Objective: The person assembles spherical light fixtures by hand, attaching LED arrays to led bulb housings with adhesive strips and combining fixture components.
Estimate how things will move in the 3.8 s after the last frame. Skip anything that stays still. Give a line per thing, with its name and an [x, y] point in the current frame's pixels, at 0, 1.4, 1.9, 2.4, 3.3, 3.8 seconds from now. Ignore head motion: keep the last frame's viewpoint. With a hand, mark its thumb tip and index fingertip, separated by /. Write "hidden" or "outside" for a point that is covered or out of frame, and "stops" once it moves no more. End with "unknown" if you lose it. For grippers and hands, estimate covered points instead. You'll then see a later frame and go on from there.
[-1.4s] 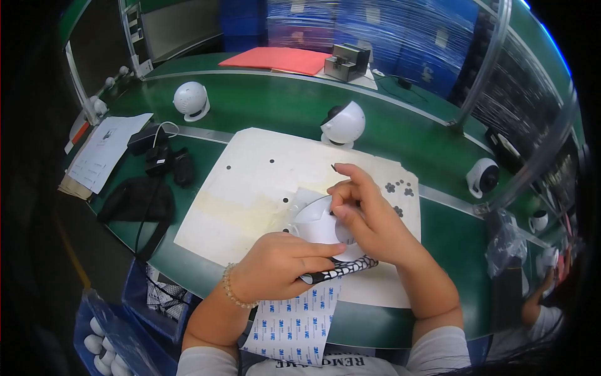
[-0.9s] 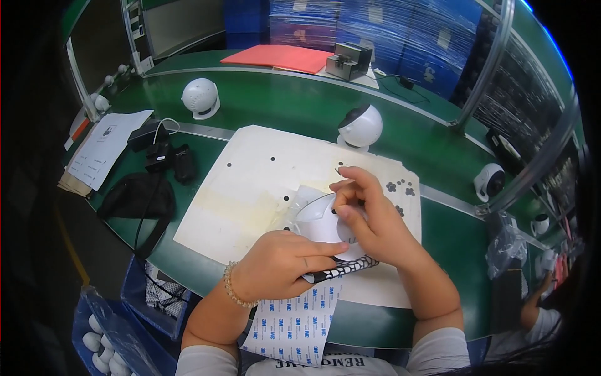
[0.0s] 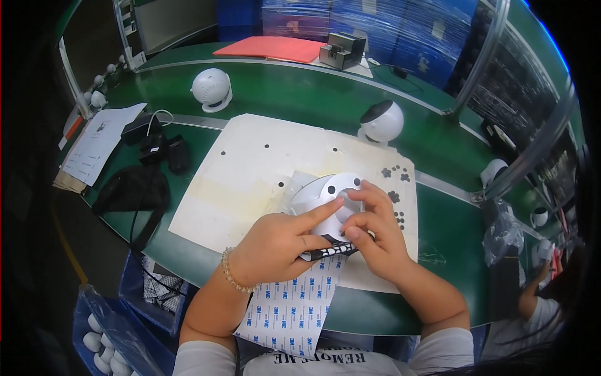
3M adhesive pad sheet: [296, 291] [301, 291] [304, 293] stops
white spherical light fixture: [329, 205] [334, 207] [335, 208] [335, 210] [399, 132] [409, 137]
white spherical light fixture: [381, 122] [381, 122] [381, 122] [381, 122] [381, 122] [470, 161]
right hand: [348, 232]/[346, 231] [376, 220]/[373, 216] [372, 224]/[370, 222] [374, 223]/[372, 204] [395, 159]/[395, 156] [444, 178]/[453, 172]

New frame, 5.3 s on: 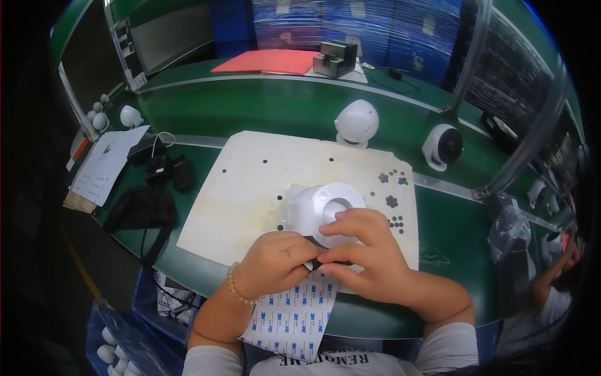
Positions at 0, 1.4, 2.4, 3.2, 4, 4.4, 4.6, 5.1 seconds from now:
3M adhesive pad sheet: [294, 308] [299, 301] [304, 300] [300, 302] [294, 303] [287, 304] stops
white spherical light fixture: [325, 212] [325, 212] [332, 215] [325, 215] [318, 213] [313, 213] stops
left hand: [310, 262]/[319, 254] [319, 260]/[299, 260] [324, 264]/[305, 254] [329, 263]/[307, 257] [321, 272]/[306, 250] [313, 271]/[307, 249] [310, 270]/[303, 250] [309, 268]/[306, 248]
right hand: [330, 269]/[327, 258] [335, 301]/[333, 294] [365, 197]/[370, 147] [340, 199]/[338, 162] [343, 224]/[333, 199] [331, 235]/[332, 232] [328, 237]/[330, 235] [326, 239]/[327, 236]

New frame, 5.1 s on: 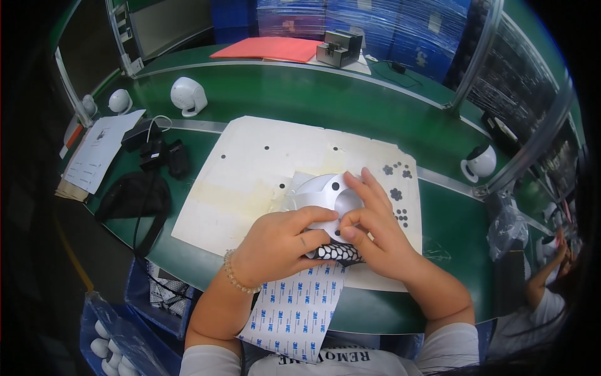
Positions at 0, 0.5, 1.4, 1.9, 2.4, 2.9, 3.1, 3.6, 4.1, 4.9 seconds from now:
white spherical light fixture: [329, 204] [327, 202] [335, 204] [333, 201] [334, 200] [340, 199] [346, 204] [384, 128] [434, 132] [501, 163]
white spherical light fixture: [189, 96] [189, 96] [189, 96] [189, 96] [189, 96] [189, 96] [189, 96] [189, 96] [189, 96] [319, 85]
left hand: [326, 263]/[323, 242] [324, 256]/[312, 243] [323, 258]/[305, 247] [322, 256]/[301, 246] [322, 256]/[302, 245] [324, 253]/[306, 242] [318, 255]/[304, 243] [322, 256]/[300, 242] [323, 253]/[319, 230] [320, 264]/[327, 256]
right hand: [346, 232]/[346, 229] [343, 253]/[344, 229] [364, 229]/[363, 224] [360, 227]/[359, 224] [354, 236]/[356, 222] [365, 226]/[364, 202] [356, 183]/[351, 152] [395, 143]/[397, 140] [420, 155]/[424, 158] [313, 120]/[323, 113]

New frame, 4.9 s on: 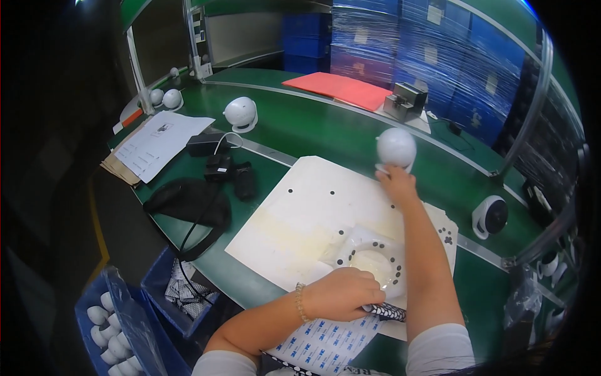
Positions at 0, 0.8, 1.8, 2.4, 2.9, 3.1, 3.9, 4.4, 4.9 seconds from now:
3M adhesive pad sheet: [333, 338] [333, 348] [357, 328] [358, 328] [359, 327] [349, 332] [347, 334] stops
white spherical light fixture: [396, 150] [396, 263] [393, 262] stops
left hand: [365, 309]/[374, 303] [364, 326]/[382, 320] [375, 297]/[365, 294] [374, 297]/[362, 294] [369, 297]/[362, 292] [371, 307]/[372, 299] [369, 311]/[378, 302] stops
right hand: [378, 175]/[386, 169] [419, 251]/[412, 250] [410, 293]/[413, 289] [415, 302]/[429, 283] [424, 311]/[432, 301] [428, 261]/[446, 220] [420, 248]/[427, 215] [420, 247]/[437, 200] [419, 242]/[441, 198]

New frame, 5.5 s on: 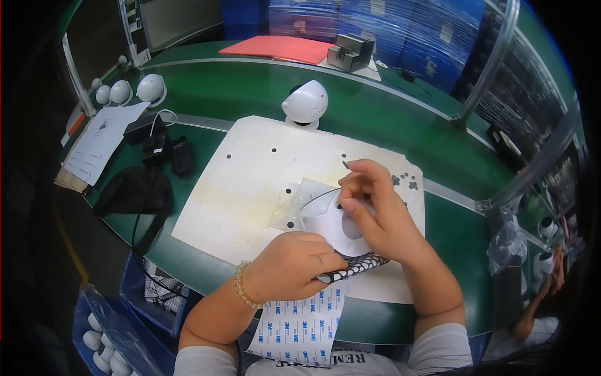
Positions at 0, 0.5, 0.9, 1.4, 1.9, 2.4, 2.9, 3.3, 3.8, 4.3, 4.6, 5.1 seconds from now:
white spherical light fixture: [336, 222] [337, 223] [342, 219] [340, 218] [340, 217] [342, 215] [344, 218] [348, 220] [354, 220] [357, 219] [410, 194] [400, 120]
left hand: [334, 278]/[342, 266] [329, 278]/[340, 267] [321, 277]/[334, 266] [319, 277]/[331, 268] [317, 276]/[329, 268] [318, 271]/[325, 263] [330, 273]/[318, 267] [329, 271]/[319, 266] [328, 272]/[318, 267] [329, 271]/[317, 266] [325, 273]/[318, 266] [326, 277]/[325, 269]
right hand: [350, 206]/[346, 168] [349, 212]/[348, 178] [364, 243]/[362, 231] unknown

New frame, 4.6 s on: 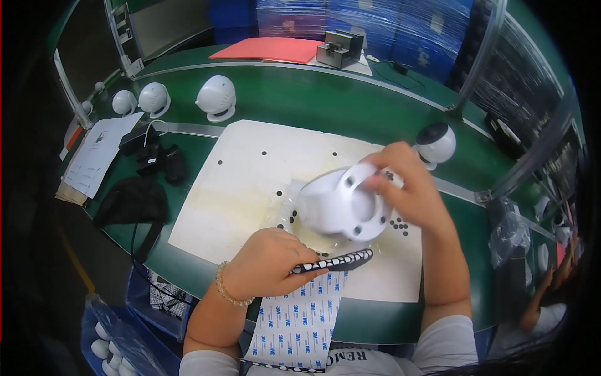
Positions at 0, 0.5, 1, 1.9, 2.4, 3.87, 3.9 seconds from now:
3M adhesive pad sheet: [299, 310] [300, 309] [299, 315] [301, 312] [315, 306] [303, 305] [303, 305]
white spherical light fixture: [343, 203] [384, 116] [468, 149] stops
white spherical light fixture: [435, 144] [435, 144] [458, 147] [330, 216] stops
left hand: [316, 275]/[309, 268] [317, 279]/[316, 271] [319, 280]/[333, 260] [314, 273]/[321, 258] [315, 262]/[300, 263] stops
right hand: [368, 186]/[367, 168] [383, 147]/[383, 146] [443, 173]/[443, 162] [372, 228]/[382, 187] [366, 260]/[369, 239] [387, 258]/[408, 226] [385, 259]/[415, 223]

